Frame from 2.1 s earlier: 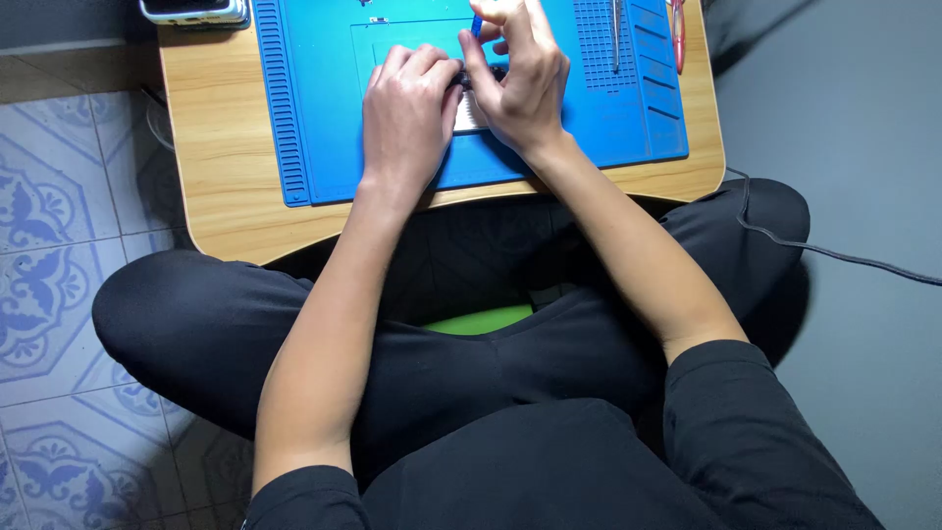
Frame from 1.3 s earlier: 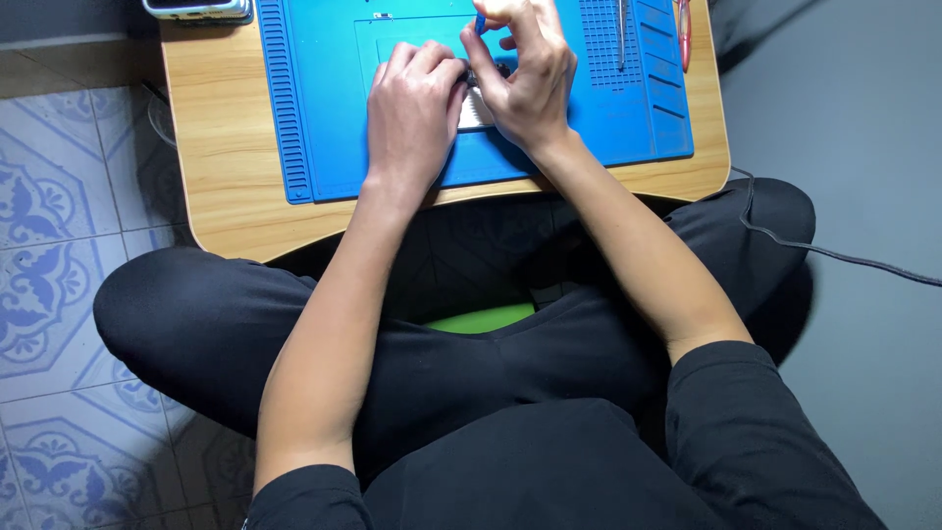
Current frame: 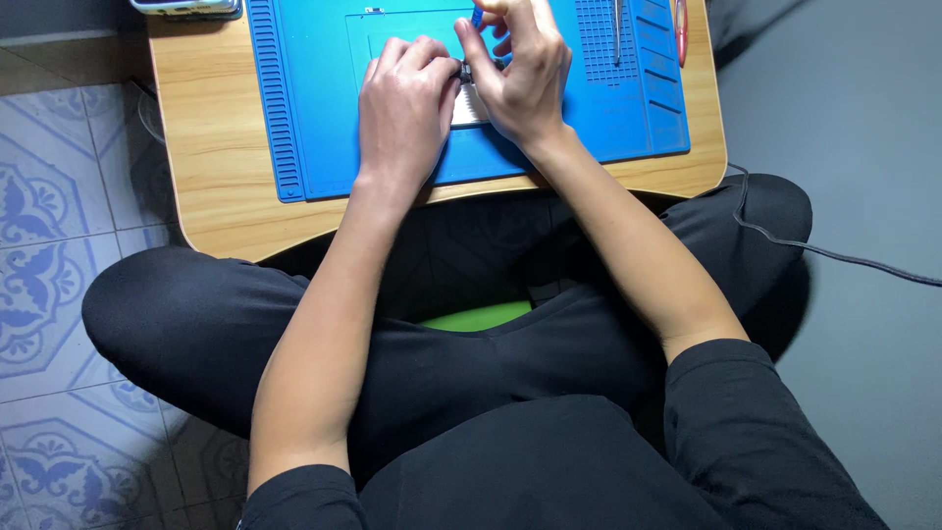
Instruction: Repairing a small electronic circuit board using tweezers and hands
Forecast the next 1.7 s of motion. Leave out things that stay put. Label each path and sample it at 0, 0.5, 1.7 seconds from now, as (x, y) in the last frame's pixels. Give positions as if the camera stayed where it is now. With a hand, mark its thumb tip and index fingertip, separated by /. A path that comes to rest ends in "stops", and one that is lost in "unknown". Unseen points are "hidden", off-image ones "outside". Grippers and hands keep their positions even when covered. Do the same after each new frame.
right hand: (464, 21)/(478, 13) (460, 24)/(481, 23) (482, 17)/(498, 22)

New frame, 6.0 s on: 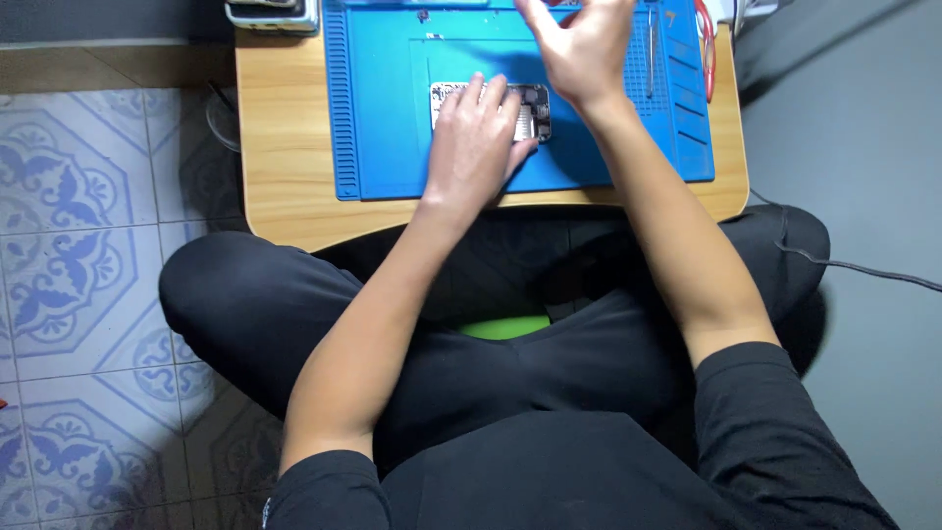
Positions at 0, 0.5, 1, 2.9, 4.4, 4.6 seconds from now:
left hand: (533, 146)/(510, 101) (516, 147)/(506, 116) (524, 150)/(504, 112) (514, 119)/(508, 111) stops

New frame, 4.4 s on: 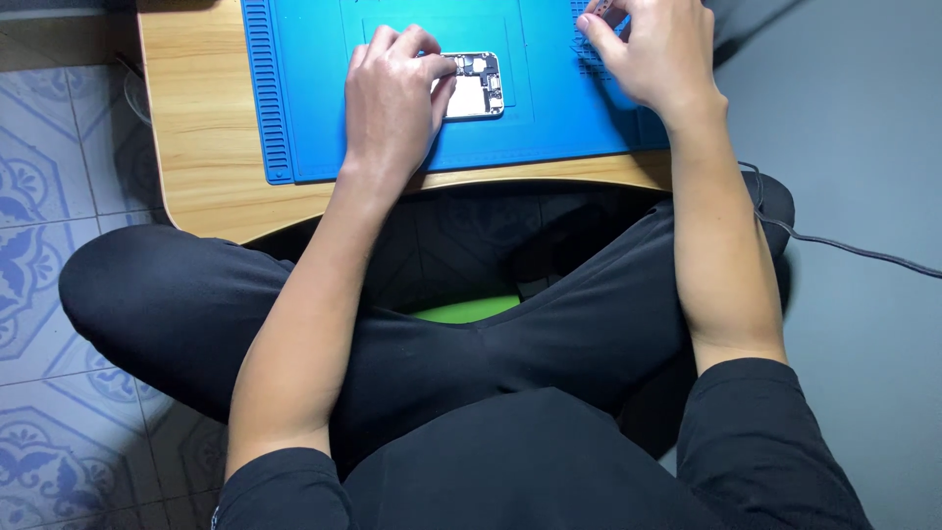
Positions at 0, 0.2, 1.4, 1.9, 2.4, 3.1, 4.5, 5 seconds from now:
metal tweezers: (598, 7) (597, 9) (592, 7) (589, 5) (585, 2) (515, 42) (506, 44) (503, 44)
left hand: (454, 73)/(450, 68) (455, 74)/(451, 68) (454, 68)/(448, 71) (453, 65)/(445, 73) (484, 137)/(449, 91) (505, 133)/(461, 77) (510, 142)/(465, 77) (514, 143)/(466, 78)
right hand: (585, 19)/(597, 12) (585, 20)/(595, 11) (589, 8)/(610, 10) outside outside (482, 50)/(481, 56) stops

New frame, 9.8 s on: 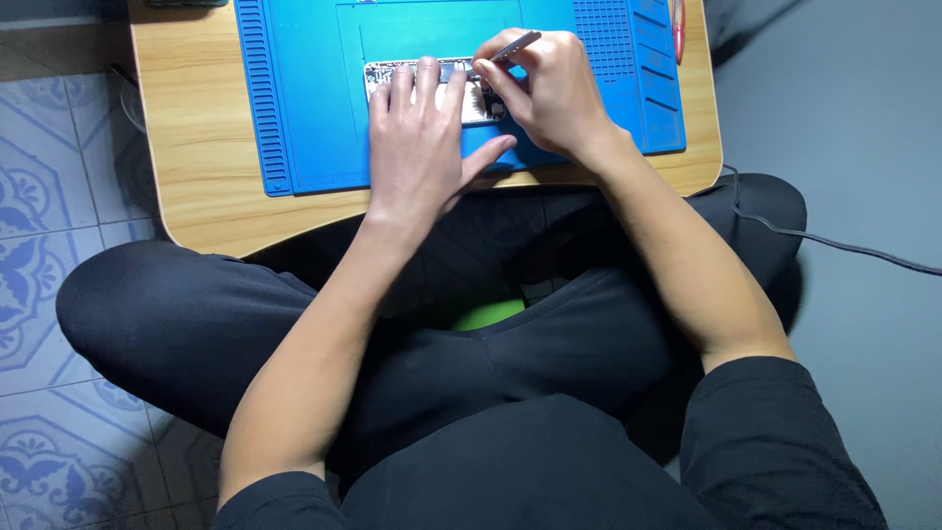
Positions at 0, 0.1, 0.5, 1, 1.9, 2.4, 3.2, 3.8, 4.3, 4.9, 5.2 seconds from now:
metal tweezers: (505, 53) (505, 53) (512, 43) (521, 36) (525, 36) (532, 34) (548, 20) (542, 25) (538, 24) (536, 23) (523, 38)
right hand: (477, 57)/(481, 65) (477, 58)/(481, 66) (481, 53)/(484, 64) (490, 49)/(487, 54) (493, 48)/(488, 52) (500, 42)/(495, 48) (523, 21)/(512, 21) (518, 23)/(510, 27) (517, 22)/(510, 31) (513, 22)/(506, 35) (492, 41)/(486, 46)

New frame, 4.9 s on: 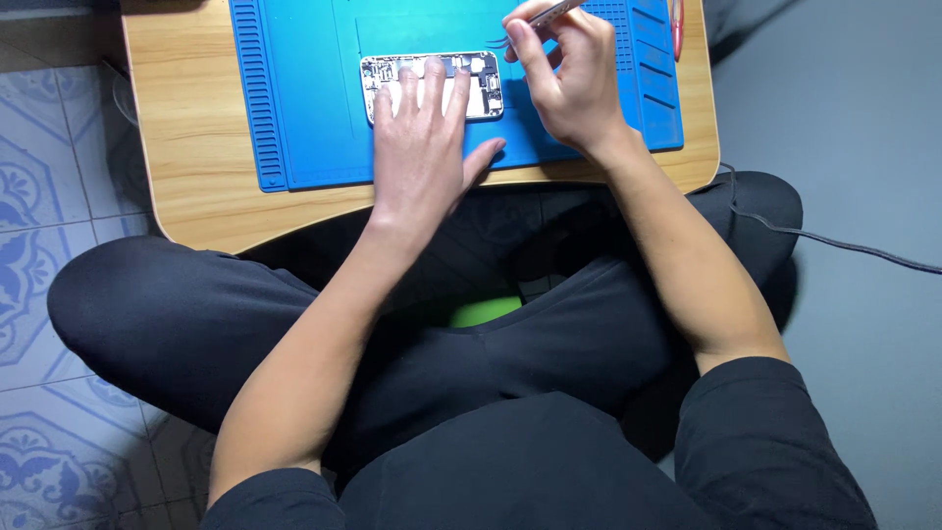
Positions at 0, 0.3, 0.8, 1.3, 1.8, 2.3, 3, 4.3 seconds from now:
metal tweezers: (537, 22) (524, 37) (506, 51) stops
right hand: (514, 21)/(507, 34) (492, 40)/(487, 45) (474, 54)/(476, 60) stops

